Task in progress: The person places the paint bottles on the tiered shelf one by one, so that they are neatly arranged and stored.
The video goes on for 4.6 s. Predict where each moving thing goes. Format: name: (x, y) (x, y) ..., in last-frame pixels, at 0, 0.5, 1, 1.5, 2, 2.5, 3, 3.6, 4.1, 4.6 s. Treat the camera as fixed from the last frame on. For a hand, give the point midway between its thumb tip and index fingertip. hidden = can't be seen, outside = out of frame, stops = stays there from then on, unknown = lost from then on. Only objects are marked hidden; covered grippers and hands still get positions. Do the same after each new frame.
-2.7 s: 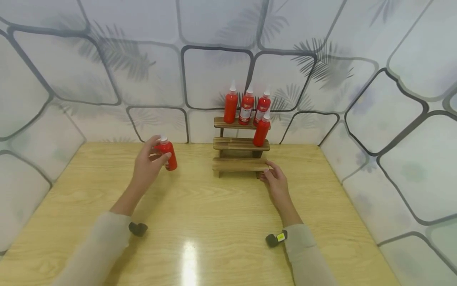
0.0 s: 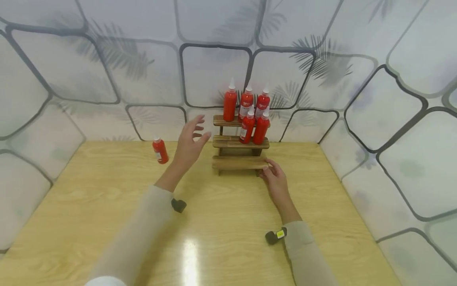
red paint bottle with white cap: (160, 150) (160, 150) (160, 150) (161, 150) (161, 150) (166, 151) (174, 149) (193, 139) (220, 131) (230, 127)
left hand: (208, 125) (172, 129) (154, 137) (158, 141) (159, 141) (162, 140) (171, 139) (191, 129) (221, 119) (231, 116)

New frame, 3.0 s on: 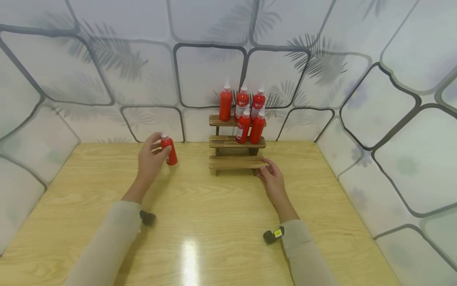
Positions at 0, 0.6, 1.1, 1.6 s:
red paint bottle with white cap: (169, 150) (188, 139) (215, 131) (225, 127)
left hand: (167, 140) (187, 129) (217, 119) (227, 116)

